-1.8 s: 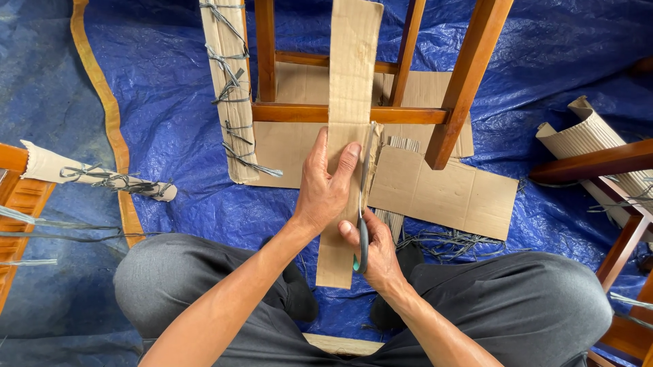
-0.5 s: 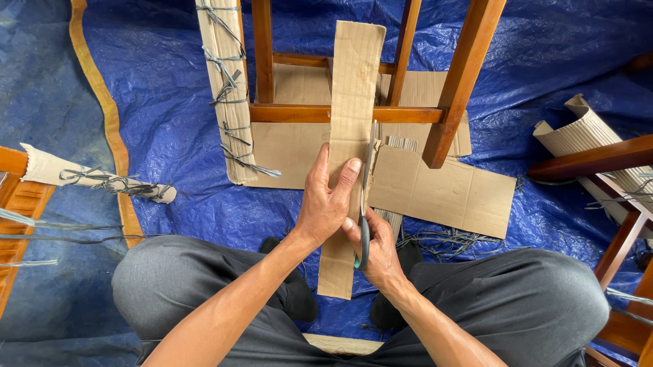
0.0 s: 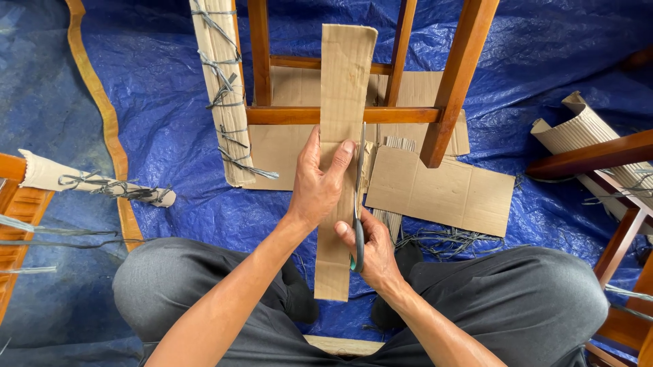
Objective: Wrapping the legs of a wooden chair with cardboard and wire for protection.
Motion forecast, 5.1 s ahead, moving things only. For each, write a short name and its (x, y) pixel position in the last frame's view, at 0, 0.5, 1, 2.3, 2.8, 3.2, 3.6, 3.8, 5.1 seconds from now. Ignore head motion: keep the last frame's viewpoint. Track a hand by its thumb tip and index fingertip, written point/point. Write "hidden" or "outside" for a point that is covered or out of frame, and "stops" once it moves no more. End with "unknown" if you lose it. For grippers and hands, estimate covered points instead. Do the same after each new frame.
long cardboard strip: (340, 153) (341, 158) (339, 163) (342, 173) (333, 188) (335, 209) (281, 214) (178, 206) hidden
black and teal scissors: (358, 204) (358, 204) (358, 203) (361, 205) (375, 186) (374, 206) (354, 223) (348, 220) (330, 264)
thin cardboard offcut: hidden hidden hidden hidden (373, 167) (365, 185) (336, 197) (281, 176) outside
left hand: (351, 143)/(349, 130) (352, 150)/(350, 137) (350, 153)/(348, 141) (354, 166)/(350, 147) (339, 170)/(339, 161) (335, 191)/(364, 181) (273, 196)/(291, 193) (156, 184)/(182, 180) unknown
right hand: (336, 223)/(338, 211) (337, 224)/(336, 215) (337, 224)/(338, 214) (339, 222)/(340, 207) (354, 204)/(357, 207) (366, 234)/(357, 236) (343, 263)/(337, 254) (337, 263)/(327, 255) (328, 282)/(350, 263)

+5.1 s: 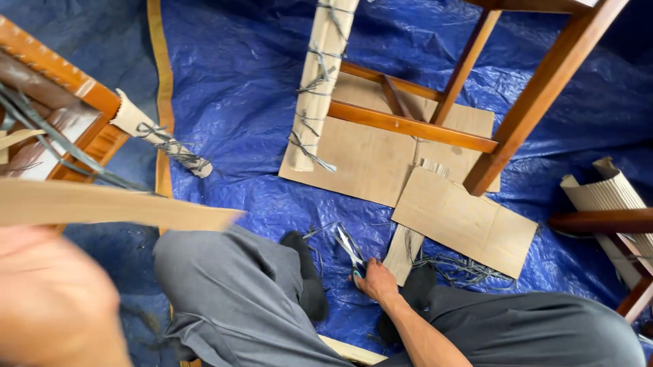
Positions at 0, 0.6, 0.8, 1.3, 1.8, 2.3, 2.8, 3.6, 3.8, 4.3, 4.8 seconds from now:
long cardboard strip: hidden (390, 113) (397, 114) (404, 113) (407, 116) (408, 116) (409, 116) (412, 117) (409, 116) (417, 116) (415, 114)
black and teal scissors: (354, 257) (455, 235) (484, 196) (398, 233) (417, 249) (500, 148) (453, 143) (461, 131) (461, 128) (469, 127) (471, 123)
right hand: (350, 274)/(373, 261) (434, 236)/(432, 236) (464, 205)/(467, 204) (396, 235)/(387, 252) (418, 267)/(427, 264) (475, 170)/(489, 154) (450, 156)/(479, 122) (454, 148)/(487, 119) (456, 147)/(488, 121) (458, 144)/(493, 120) (459, 141)/(493, 118)

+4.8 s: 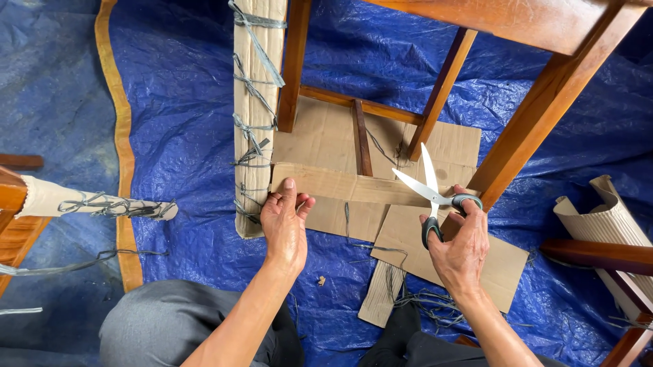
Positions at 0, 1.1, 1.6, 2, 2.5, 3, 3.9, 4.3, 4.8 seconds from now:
black and teal scissors: (436, 199) (431, 197) (432, 198) (433, 199) (442, 202) (449, 210) (361, 307) (329, 298) (320, 309)
left hand: (289, 182)/(294, 186) (288, 181)/(292, 184) (297, 182)/(299, 184) (340, 205)/(330, 215) (356, 194)/(357, 171) (357, 197)/(355, 176) (366, 194)/(361, 174) (356, 191)/(357, 175) (346, 188)/(350, 173)
right hand: (423, 217)/(459, 195) (422, 218)/(456, 196) (423, 219)/(456, 197) (423, 218)/(456, 196) (426, 216)/(454, 196) (429, 218)/(456, 197) (344, 298)/(362, 290) (324, 304)/(343, 294) (352, 272)/(356, 262)

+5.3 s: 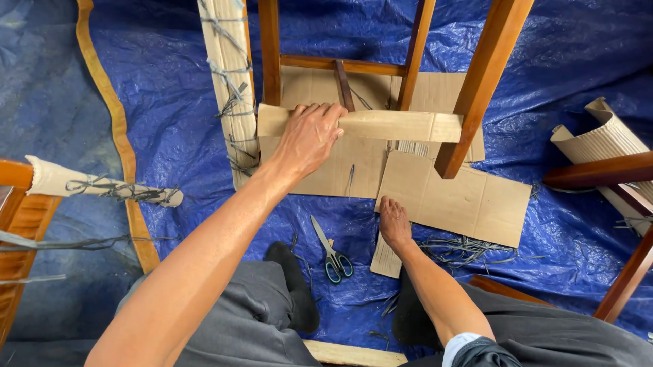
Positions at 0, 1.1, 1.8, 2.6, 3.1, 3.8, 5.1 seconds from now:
short piece of grey wire: (382, 201) (407, 97) (427, 104) (397, 102) (387, 110) (433, 107) (357, 215)
left hand: (341, 132)/(343, 117) (352, 136)/(344, 121) (338, 145)/(313, 119) (331, 148)/(300, 125) (346, 148)/(320, 119) (346, 145)/(320, 126) (354, 143)/(343, 123)
right hand: (385, 211)/(384, 204) (403, 139)/(412, 106) (420, 141)/(436, 121) (393, 147)/(404, 105) (383, 140)/(390, 119) (427, 144)/(440, 124) (361, 219)/(353, 212)

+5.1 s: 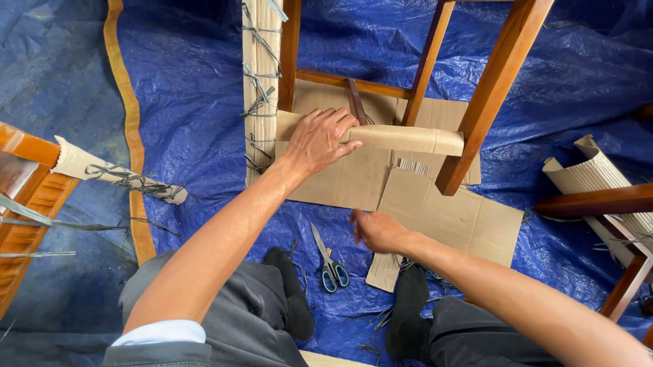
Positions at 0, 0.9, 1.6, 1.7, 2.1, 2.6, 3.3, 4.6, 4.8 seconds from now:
short piece of grey wire: (356, 219) (347, 148) (348, 131) (352, 131) (352, 148) (363, 138) (361, 126) (363, 140) (360, 132)
left hand: (360, 146)/(351, 128) (357, 139)/(349, 132) (355, 123)/(347, 126) (360, 124)/(353, 123) (354, 129)/(357, 122) (353, 136)/(355, 130) (347, 139)/(348, 136) (356, 137)/(355, 131) (355, 137)/(355, 129)
right hand: (360, 223)/(353, 216) (364, 143)/(348, 139) (361, 142)/(346, 139) (360, 141)/(347, 144) (352, 150)/(342, 157) (362, 148)/(355, 151) (376, 99)/(371, 108) (375, 158)/(367, 157) (351, 160)/(363, 144)

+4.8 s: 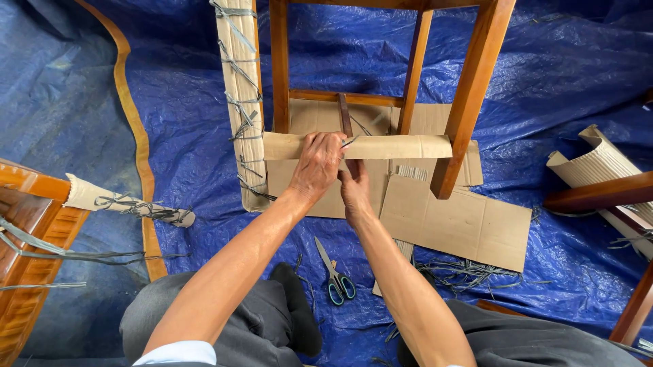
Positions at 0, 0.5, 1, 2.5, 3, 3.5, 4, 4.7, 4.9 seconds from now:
short piece of grey wire: (350, 143) (354, 137) (355, 137) (347, 138) (347, 136) (335, 135) (332, 130) (339, 143) (342, 142)
left hand: (343, 148)/(342, 141) (344, 146)/(341, 141) (343, 146)/(340, 142) (347, 147)/(335, 150) (348, 147)/(335, 148) (342, 143)/(333, 142) (339, 130)/(329, 132) (334, 154)/(326, 148) (332, 157)/(328, 133)
right hand: (345, 170)/(356, 153) (335, 161)/(336, 150) (333, 157)/(332, 152) (352, 158)/(354, 136) (351, 150)/(350, 139) (340, 143)/(339, 139) (332, 147)/(335, 141) (342, 126)/(341, 141) (342, 124)/(342, 140)

